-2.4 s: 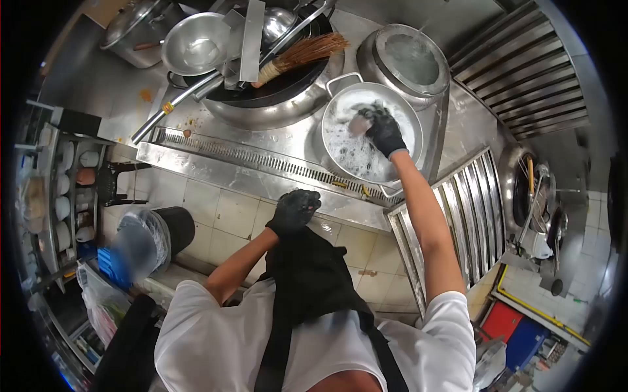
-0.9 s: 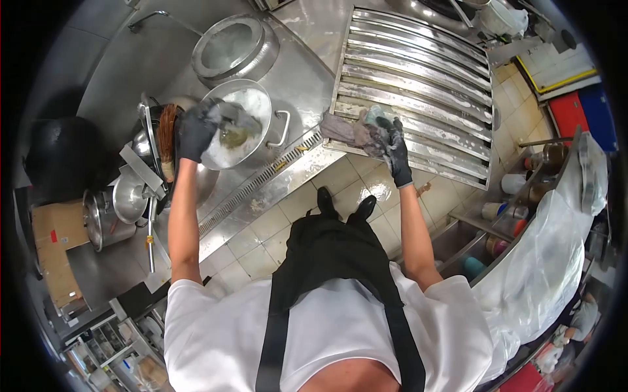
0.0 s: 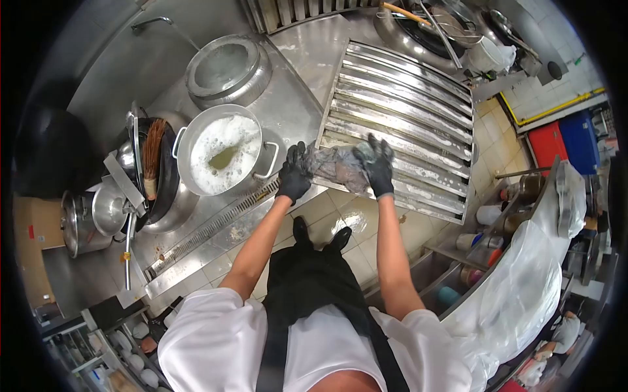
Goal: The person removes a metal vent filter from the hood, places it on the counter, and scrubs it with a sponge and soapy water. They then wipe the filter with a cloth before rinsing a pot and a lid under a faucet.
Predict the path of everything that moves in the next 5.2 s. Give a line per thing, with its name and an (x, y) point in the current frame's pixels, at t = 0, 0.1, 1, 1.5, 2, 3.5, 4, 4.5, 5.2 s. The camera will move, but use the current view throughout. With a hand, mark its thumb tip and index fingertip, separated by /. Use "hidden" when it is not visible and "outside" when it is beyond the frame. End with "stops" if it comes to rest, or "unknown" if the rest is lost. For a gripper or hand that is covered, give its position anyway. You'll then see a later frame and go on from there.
slatted steel vent filter: (402, 120) (402, 120) (402, 120) (402, 120) (393, 140) (396, 126) (399, 128) (390, 129) (392, 139)
gray cloth with green scouring pad: (341, 165) (336, 163) (346, 165) (309, 153) (432, 203) (456, 200) (460, 174) (406, 145) (454, 175)
left hand: (308, 170)/(301, 145) (311, 167)/(308, 147) (292, 176)/(292, 163) (293, 149)/(301, 143) (320, 152)/(312, 150) (318, 137)/(313, 147) (324, 112)/(316, 124) (323, 111)/(319, 124) (321, 118)/(316, 123)
right hand: (354, 152)/(371, 136) (334, 172)/(343, 143) (378, 160)/(385, 146) (295, 167)/(297, 145) (444, 198)/(453, 189) (477, 196)/(473, 189) (475, 184)/(470, 182) (404, 146)/(410, 129) (464, 167)/(468, 165)

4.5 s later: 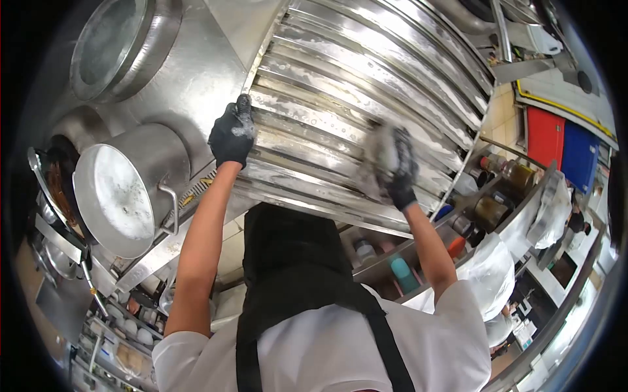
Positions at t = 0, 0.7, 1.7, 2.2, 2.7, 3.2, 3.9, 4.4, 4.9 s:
slatted steel vent filter: (363, 103) (377, 129) (394, 69) (402, 74) (376, 37) (380, 45) (370, 27) (354, 18) (382, 15)
gray cloth with green scouring pad: (381, 159) (436, 172) (271, 22) (464, 120) (457, 63) outside (468, 48) outside (478, 51)
left hand: (245, 99)/(243, 114) (245, 107)/(238, 111) (258, 66)/(245, 76) (255, 52)/(244, 74) (263, 35)/(240, 55) (255, 35)/(235, 58) (253, 33)/(239, 55) (246, 29)/(234, 48) (247, 25)/(231, 46)
right hand: (377, 160)/(394, 133) (453, 169)/(458, 164) (270, 39)/(284, 11) (478, 125)/(478, 116) (455, 61)/(473, 54) outside (474, 49)/(480, 47) outside (472, 54)/(482, 46)

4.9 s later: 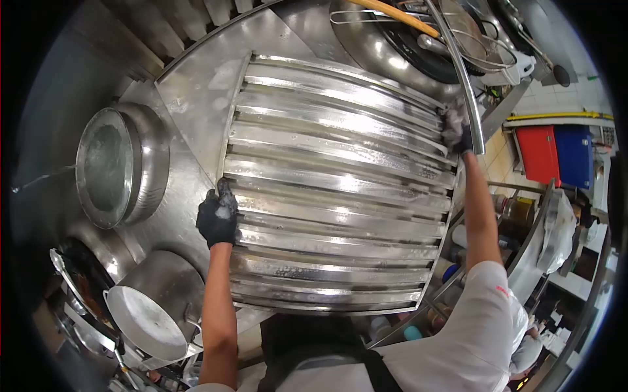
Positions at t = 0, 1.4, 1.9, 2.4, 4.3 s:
slatted steel vent filter: (339, 178) (306, 252) (306, 259) (308, 284) (321, 284)
gray cloth with green scouring pad: (453, 124) (332, 202) (371, 209) (397, 296) (236, 309)
left hand: (225, 182)/(218, 196) (221, 237)/(217, 238) (225, 236)/(222, 235) (221, 272)/(217, 270) (205, 295)/(209, 277)
right hand: (448, 130)/(457, 116) (341, 224)/(343, 212) (370, 223)/(386, 201) (409, 310)/(423, 287) (243, 312)/(240, 297)

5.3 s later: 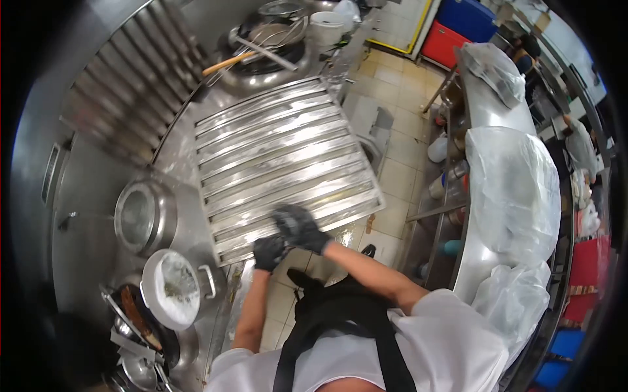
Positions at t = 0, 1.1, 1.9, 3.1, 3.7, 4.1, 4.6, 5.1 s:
slatted steel vent filter: (283, 165) (268, 153) stops
small steel pot: hidden hidden hidden hidden hidden (276, 15) outside outside
left hand: (287, 248)/(284, 239) (357, 88)/(351, 78) (351, 70)/(334, 61) (347, 56)/(330, 54) (427, 84)/(430, 89) (415, 47)/(419, 50) (395, 83)/(396, 86) (327, 53)/(317, 57)
right hand: (280, 224)/(275, 213) (433, 147)/(432, 147) (443, 93)/(440, 93) outside (291, 19)/(286, 19) (285, 14)/(282, 12) outside outside

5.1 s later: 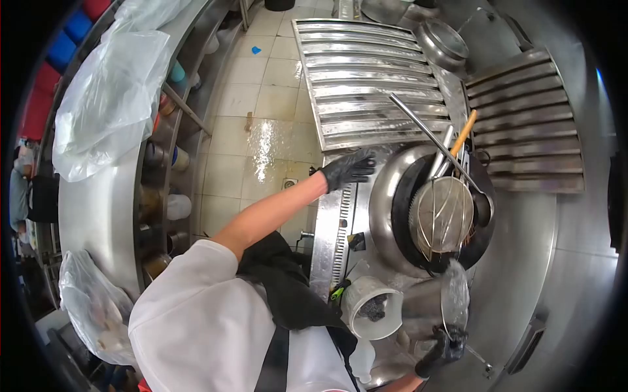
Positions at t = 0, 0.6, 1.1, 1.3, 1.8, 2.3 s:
small steel pot: (435, 304) (345, 119) (353, 65) (377, 164) (457, 336) (442, 327)
left hand: (364, 152)/(374, 156) (225, 161)/(233, 160) (221, 189)/(223, 190) (234, 196)/(232, 195) (239, 208)/(235, 204) (223, 251)/(214, 244)
right hand: (438, 332)/(445, 328) (381, 117)/(373, 116) (390, 76)/(374, 69) (397, 193)/(400, 181) (453, 355)/(453, 347) (446, 337)/(442, 339)

